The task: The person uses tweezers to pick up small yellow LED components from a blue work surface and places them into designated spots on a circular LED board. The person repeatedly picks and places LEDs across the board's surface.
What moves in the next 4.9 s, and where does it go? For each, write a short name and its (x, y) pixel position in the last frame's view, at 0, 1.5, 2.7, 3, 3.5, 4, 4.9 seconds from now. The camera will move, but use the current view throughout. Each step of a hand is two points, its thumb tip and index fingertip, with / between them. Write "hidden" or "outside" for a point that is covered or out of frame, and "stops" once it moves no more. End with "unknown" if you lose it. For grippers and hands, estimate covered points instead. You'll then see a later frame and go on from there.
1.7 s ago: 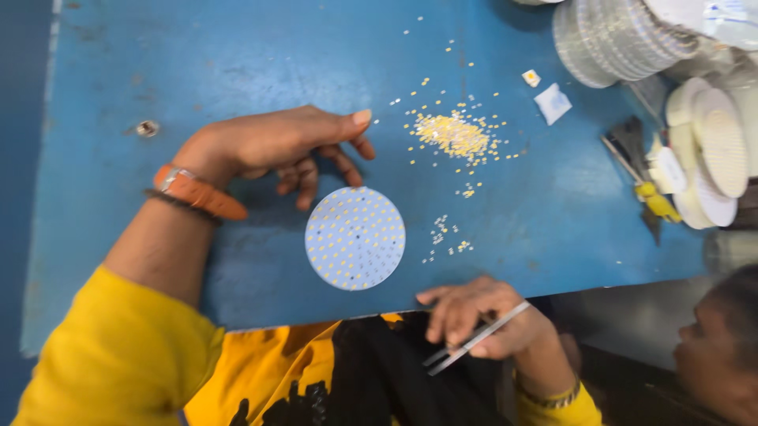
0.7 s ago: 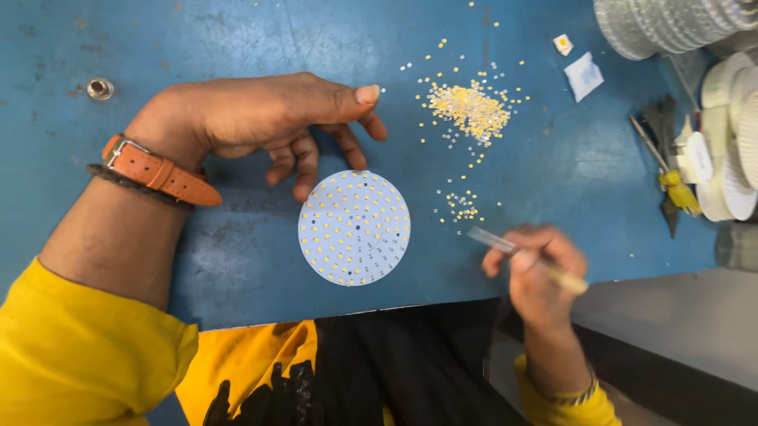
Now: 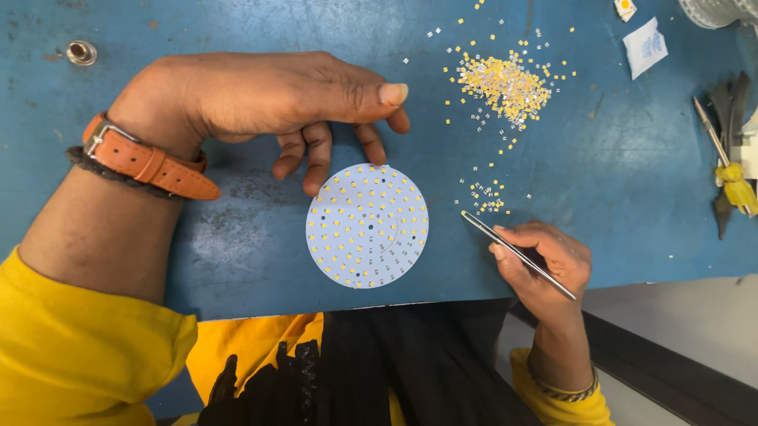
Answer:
metal tweezers: (518, 254) (479, 252) (523, 236) (519, 232) (495, 252) (493, 255) (535, 238)
round white LED board: (367, 226) (356, 241) (352, 248) stops
left hand: (390, 95)/(396, 134) (402, 96)/(369, 107) (374, 108)/(363, 127) (376, 110)/(364, 119) (386, 110)/(358, 112) (385, 115)/(356, 103) (378, 121)/(355, 124)
right hand: (493, 246)/(505, 233) (454, 254)/(457, 235) (499, 222)/(505, 213) (497, 222)/(503, 208) (463, 252)/(467, 234) (466, 258)/(466, 235) (508, 223)/(517, 210)

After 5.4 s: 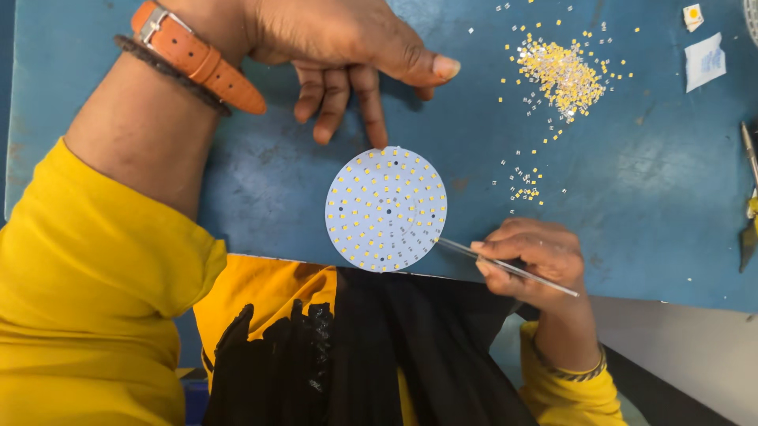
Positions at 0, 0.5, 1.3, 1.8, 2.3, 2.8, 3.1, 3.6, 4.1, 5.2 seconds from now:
metal tweezers: (508, 267) (514, 257) (567, 211) (564, 217) (564, 212) (517, 275) (500, 280) (526, 276) (557, 258) (502, 280)
tiny yellow LED chip: hidden hidden hidden hidden (519, 159) (449, 242) (436, 241) hidden hidden hidden
tiny yellow LED chip: hidden hidden hidden hidden hidden hidden hidden hidden (513, 206) (441, 237)
left hand: (434, 78)/(409, 77) (437, 83)/(398, 84) (437, 91)/(406, 95) (436, 93)/(404, 94) (434, 92)/(404, 94) (433, 79)/(409, 82) (438, 79)/(415, 76) (440, 82)/(410, 103) (417, 93)/(393, 97) (429, 80)/(397, 84)
right hand: (478, 258)/(486, 247) (491, 251)/(496, 234) (547, 194)/(554, 185) (541, 200)/(550, 188) (543, 199)/(552, 184) (493, 264)/(502, 252) (471, 267)/(482, 257) (501, 260)/(510, 248) (537, 245)/(549, 232) (480, 270)/(489, 256)

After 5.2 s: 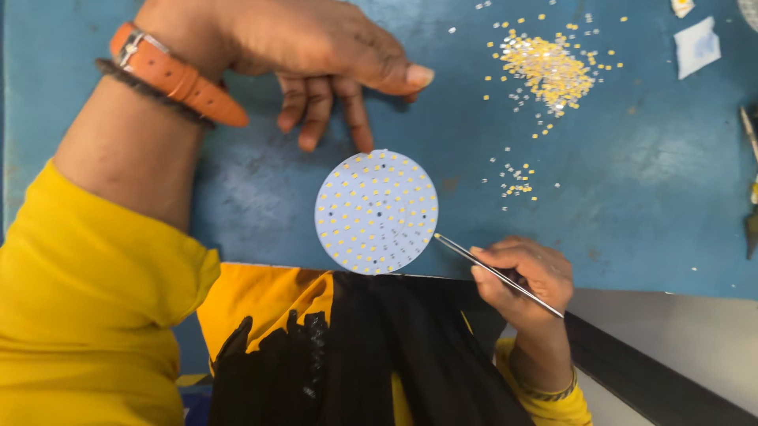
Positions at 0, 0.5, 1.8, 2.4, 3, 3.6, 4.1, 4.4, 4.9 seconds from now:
metal tweezers: (500, 276) (493, 273) (540, 276) (562, 257) (562, 253) (605, 261) (499, 291) (483, 295) (485, 290)
tiny yellow LED chip: hidden hidden hidden (519, 202) (519, 202) (602, 238) (440, 245) (428, 246) hidden
left hand: (412, 81)/(385, 86) (414, 77)/(396, 82) (408, 85)/(385, 96) (390, 92)/(378, 96) (401, 92)/(381, 99) (408, 90)/(382, 98) (422, 73)/(402, 83) (429, 74)/(400, 80) (429, 75)/(399, 76)
right hand: (477, 266)/(485, 252) (464, 263)/(476, 248) (512, 263)/(521, 249) (540, 242)/(552, 231) (542, 238)/(552, 227) (618, 263)/(603, 269) (476, 278)/(488, 273) (458, 276)/(474, 270) (458, 274)/(472, 266)

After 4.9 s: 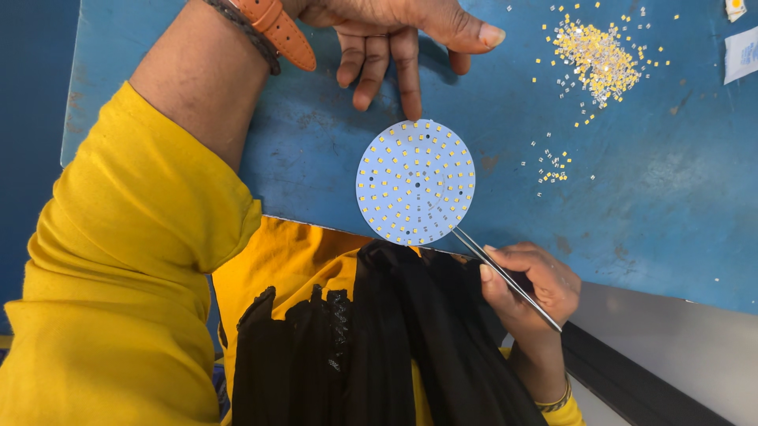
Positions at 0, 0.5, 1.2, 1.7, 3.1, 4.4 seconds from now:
metal tweezers: (507, 279) (520, 265) (523, 264) (554, 258) (469, 274) (501, 255)
round white LED board: (416, 182) (416, 182) (416, 182) (414, 183) (408, 151) (391, 148)
left hand: (483, 49)/(442, 57) (482, 53)/(441, 62) (482, 49)/(443, 61) (496, 38)/(447, 59) outside/(442, 20) outside
right hand: (481, 261)/(495, 254) (494, 252)/(508, 239) (498, 254)/(509, 237) (579, 270)/(557, 281) (451, 254)/(467, 251) (486, 234)/(498, 226)

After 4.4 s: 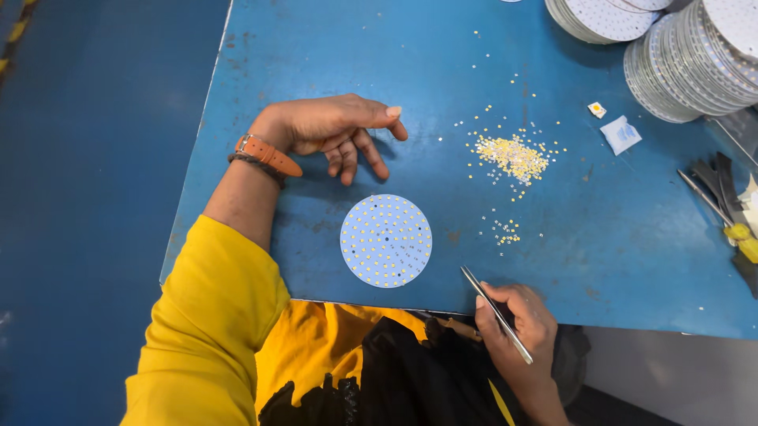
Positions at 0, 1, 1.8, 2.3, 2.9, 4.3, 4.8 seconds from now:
metal tweezers: (496, 315) (527, 298) (549, 281) (552, 281) (481, 305) (554, 278) (553, 276)
left hand: (394, 111)/(396, 138) (403, 148)/(413, 173) (404, 154)/(411, 177) (402, 155)/(411, 177) (423, 145)/(416, 167) (405, 157)/(410, 176) (401, 158)/(410, 174)
right hand: (479, 298)/(487, 290) (506, 279)/(517, 271) (532, 264)/(539, 259) (536, 264)/(541, 260) (456, 299)/(465, 288) (531, 267)/(537, 256) (533, 267)/(539, 255)

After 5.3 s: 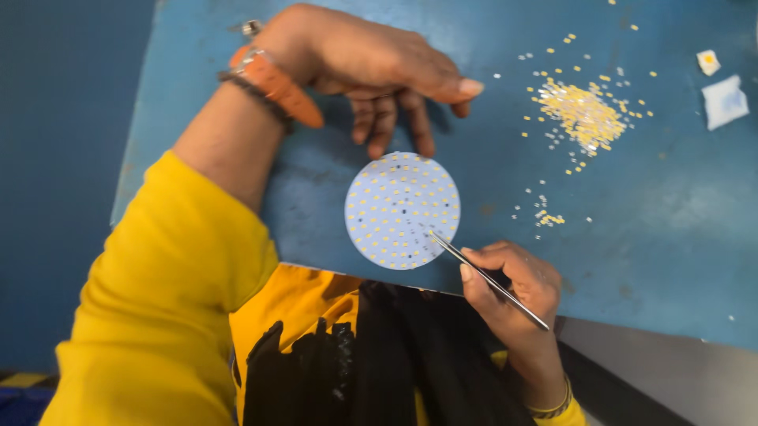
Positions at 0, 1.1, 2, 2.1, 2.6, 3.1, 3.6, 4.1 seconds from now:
metal tweezers: (490, 280) (600, 249) (584, 237) (589, 234) (492, 288) (449, 281) (492, 265) (488, 264)
left hand: (470, 92)/(452, 118) (448, 100)/(443, 123) (448, 106)/(443, 120) (449, 107)/(442, 120) (472, 91)/(457, 114) (478, 96)/(456, 111) stops
right hand: (468, 268)/(476, 259) (580, 228)/(586, 222) (566, 220)/(572, 210) (569, 219)/(575, 208) (471, 266)/(480, 259) (428, 258)/(443, 251) (462, 258)/(472, 241) (460, 256)/(472, 240)

